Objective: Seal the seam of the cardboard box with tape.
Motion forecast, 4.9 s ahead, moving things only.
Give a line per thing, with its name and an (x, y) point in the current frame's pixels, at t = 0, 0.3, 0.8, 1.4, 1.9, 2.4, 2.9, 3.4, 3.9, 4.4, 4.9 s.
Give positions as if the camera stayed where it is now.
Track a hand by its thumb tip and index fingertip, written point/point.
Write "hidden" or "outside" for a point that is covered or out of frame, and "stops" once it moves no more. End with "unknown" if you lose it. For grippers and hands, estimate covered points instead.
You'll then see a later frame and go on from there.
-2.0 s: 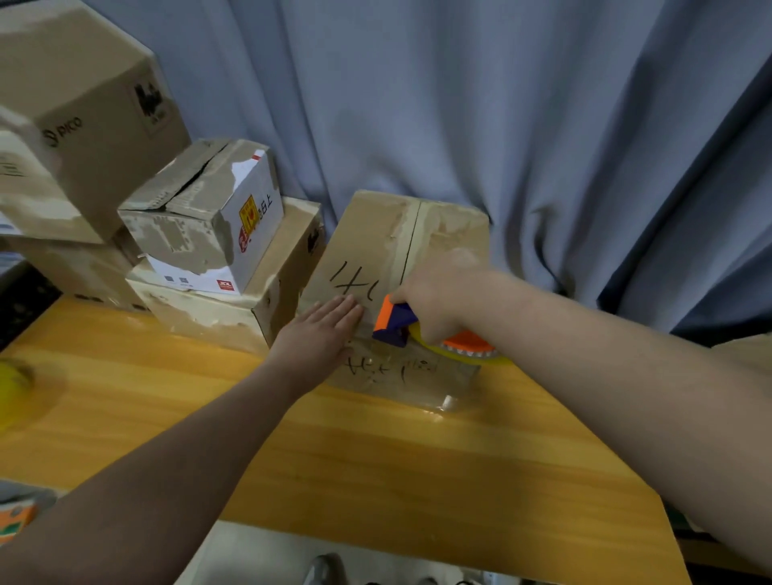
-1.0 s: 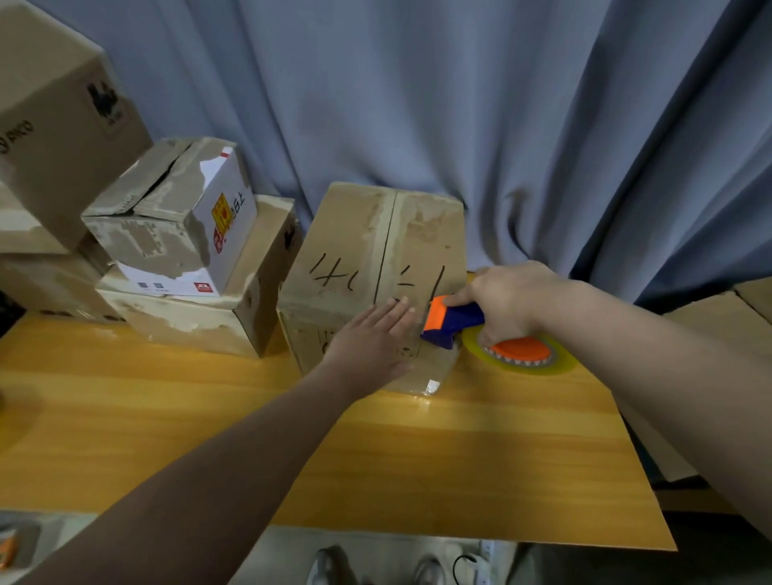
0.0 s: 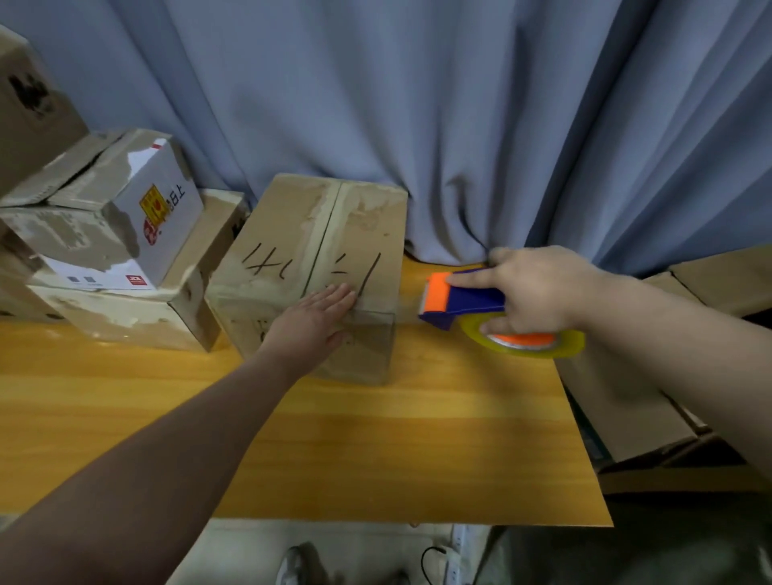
blue and orange tape dispenser with yellowish tape roll: (499, 318) (524, 334) (504, 332) (522, 334) (482, 379) (456, 365) (447, 379) (434, 377) stops
left hand: (351, 326)/(357, 280) (373, 347)/(381, 288) (397, 328)/(399, 281) (400, 318)/(398, 277) (394, 324)/(394, 287) (399, 325)/(392, 285) (404, 322)/(394, 279) (405, 321)/(398, 277) (401, 335)/(401, 279) (377, 331)/(387, 282) (378, 329)/(388, 279)
right hand: (467, 319)/(436, 263) (495, 330)/(466, 279) (493, 345)/(462, 297) (520, 360)/(495, 306) (457, 368)/(444, 346) (466, 348)/(482, 348) (439, 359)/(469, 329) (408, 334)/(422, 315) (433, 356)/(433, 336) (396, 362)/(393, 342) (396, 382)/(396, 332)

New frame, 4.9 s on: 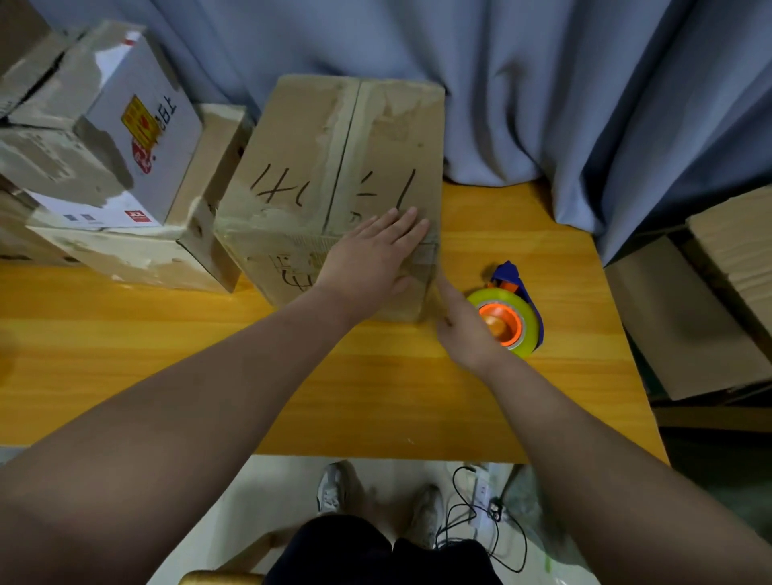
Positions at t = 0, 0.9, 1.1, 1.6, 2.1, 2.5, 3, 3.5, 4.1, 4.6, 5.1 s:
brown cardboard box with black handwriting: (338, 193) (337, 188) (335, 186) (336, 188) (312, 179) (311, 177) (314, 173) (318, 173) (328, 176) (324, 180) (336, 191)
left hand: (416, 264)/(427, 202) (412, 262)/(423, 201) (411, 258)/(414, 198) (255, 242)/(268, 189) (243, 206)/(270, 178) (250, 250)/(270, 192) (352, 236)/(365, 182) (351, 245)/(364, 181) (412, 246)/(421, 200) (238, 242)/(247, 192) (266, 274)/(303, 235)
right hand: (436, 322)/(434, 266) (414, 255)/(416, 175) (423, 256)/(421, 217) (417, 276)/(420, 215) (258, 204)/(270, 171) (262, 241)/(294, 194) (356, 211)/(404, 205) (400, 225)/(400, 197) (435, 214)/(444, 205) (442, 216)/(450, 203) (344, 206)/(354, 255)

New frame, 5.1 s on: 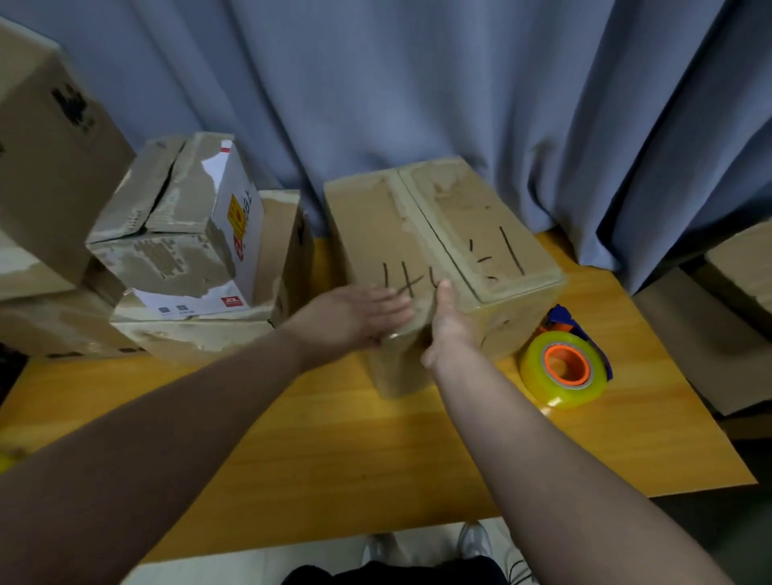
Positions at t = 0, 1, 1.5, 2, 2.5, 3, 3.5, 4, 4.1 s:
brown cardboard box with black handwriting: (440, 263) (435, 272) (427, 275) (448, 275) (465, 252) (473, 258) stops
blue and orange tape dispenser with yellowish tape roll: (564, 361) (564, 361) (564, 361) (577, 358) (571, 361) (705, 311) (551, 288) (449, 313) (457, 314)
left hand: (373, 344)/(410, 304) (376, 332)/(356, 268) (359, 330)/(385, 283) (532, 348)/(496, 320) (559, 301)/(521, 268) (593, 256)/(577, 280) (550, 201)/(526, 250) (407, 223)/(395, 254) (406, 229)/(389, 260)
right hand: (442, 274)/(438, 316) (426, 287)/(450, 266) (465, 285)/(475, 256) (561, 310)/(563, 300) (580, 362)/(599, 345) (698, 330)/(705, 266) (526, 308)/(560, 224) (447, 328)/(450, 218) (447, 321)/(445, 212)

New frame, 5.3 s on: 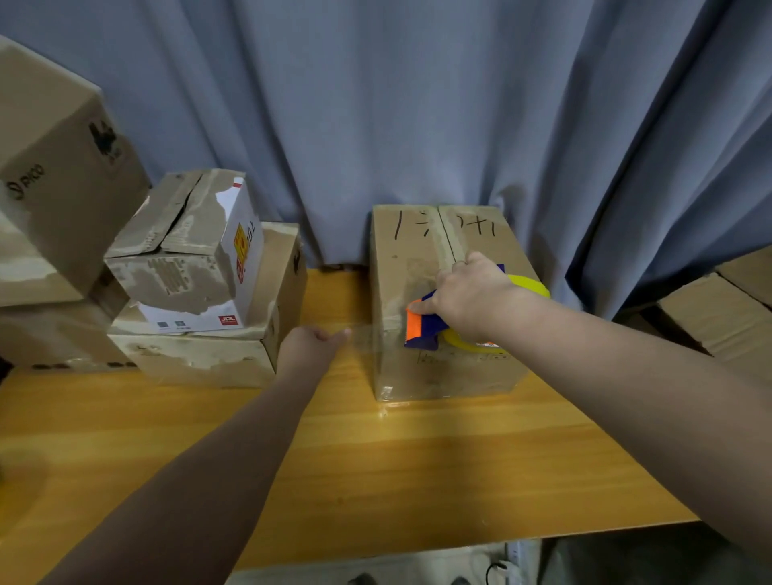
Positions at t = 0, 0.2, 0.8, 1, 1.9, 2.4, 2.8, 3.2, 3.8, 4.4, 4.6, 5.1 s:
brown cardboard box with black handwriting: (449, 296) (449, 296) (449, 296) (449, 296) (449, 296) (447, 296) (447, 293) (450, 293) (454, 292) (460, 293) (461, 293) (434, 290)
blue and orange tape dispenser with yellowish tape roll: (464, 318) (462, 317) (464, 315) (462, 315) (462, 318) (466, 316) (461, 314) (462, 316) (503, 310) (594, 320) (592, 317) (538, 328)
left hand: (347, 328)/(324, 351) (356, 334)/(331, 357) (337, 303)/(330, 334) (339, 323)/(327, 348) (355, 310)/(341, 320) (381, 338)/(389, 293) (399, 359)/(398, 294) (390, 340)/(392, 315) (394, 347)/(394, 298) (406, 345)/(400, 299) (438, 341)/(422, 296) (438, 344)/(430, 296)
right hand: (450, 310)/(405, 295) (451, 311)/(407, 298) (453, 311)/(403, 292) (451, 312)/(404, 295) (453, 319)/(408, 296) (453, 318)/(413, 299) (456, 319)/(410, 300) (458, 317)/(413, 296) (464, 315)/(411, 288) (554, 318)/(501, 301) (555, 319)/(503, 304) (501, 319)/(487, 314)

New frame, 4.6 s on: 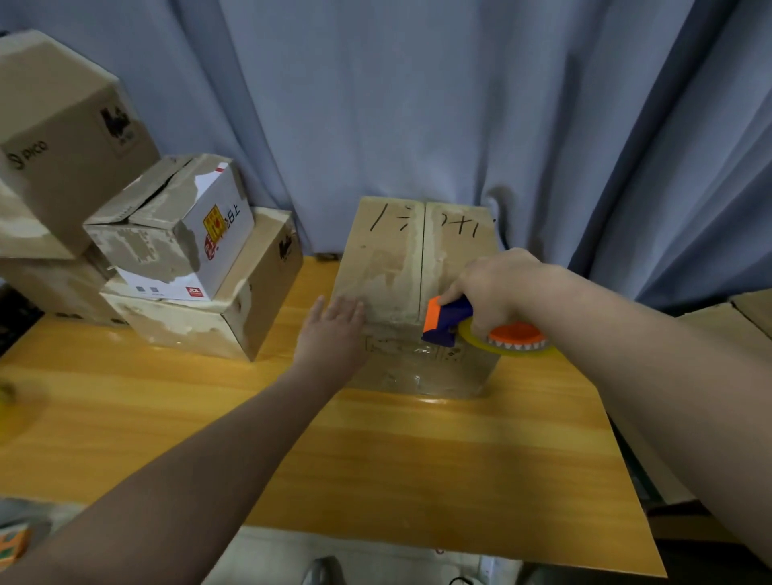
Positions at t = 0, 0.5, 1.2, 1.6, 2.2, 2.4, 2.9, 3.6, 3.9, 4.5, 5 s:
brown cardboard box with black handwriting: (419, 292) (392, 284) (394, 291) (394, 290) (400, 291) (404, 294) (406, 298) (411, 295) (414, 295) (408, 291) (412, 289)
blue and orange tape dispenser with yellowish tape roll: (490, 326) (433, 331) (518, 345) (520, 349) (523, 360) (533, 359) (625, 374) (609, 374) (608, 376) (619, 398) (560, 436)
left hand: (370, 335)/(364, 289) (371, 338)/(373, 290) (382, 349)/(385, 297) (439, 360)/(442, 307) (437, 357)/(438, 301) (439, 359)/(446, 305) (444, 370)/(459, 312) (467, 350)/(481, 310) (471, 344)/(481, 309) (445, 361)/(457, 327) (465, 347)/(462, 324)
right hand: (476, 326)/(433, 305) (420, 319)/(414, 313) (494, 344)/(454, 304) (484, 338)/(453, 302) (490, 352)/(464, 302) (500, 359)/(475, 303) (587, 374)/(554, 320) (600, 400)/(579, 339) (607, 411)/(588, 352) (586, 394)/(560, 347) (537, 416)/(541, 416)

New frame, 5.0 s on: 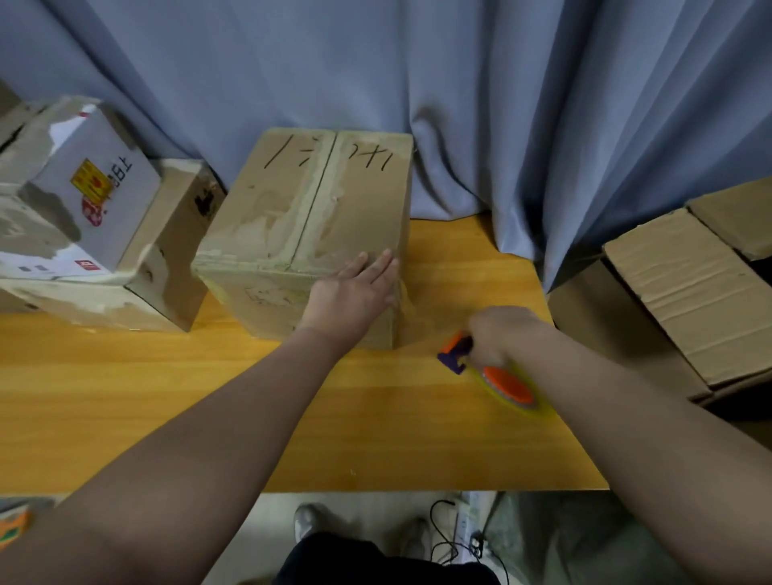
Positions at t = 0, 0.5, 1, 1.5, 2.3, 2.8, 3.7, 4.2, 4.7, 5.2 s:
brown cardboard box with black handwriting: (309, 232) (314, 230) (312, 233) (308, 236) (308, 230) (304, 233) (305, 233) (308, 231) (298, 231) (285, 230)
blue and orange tape dispenser with yellowish tape roll: (495, 372) (456, 355) stops
left hand: (387, 291)/(386, 265) (396, 293)/(387, 267) (400, 294)/(384, 266) (387, 303)/(394, 247) (352, 304)/(362, 255) (355, 297)/(366, 249) (351, 301)/(363, 260) (323, 300)/(334, 262) (208, 296)/(217, 246) (214, 278)/(238, 258)
right hand: (473, 354)/(478, 353) (467, 337)/(470, 334) (422, 317)/(447, 282) (422, 312)/(427, 287) (374, 338)/(399, 299) (398, 330)/(400, 288) (380, 288)/(366, 246) (375, 281)/(371, 258) (353, 294)/(383, 253) (259, 281)/(255, 260)

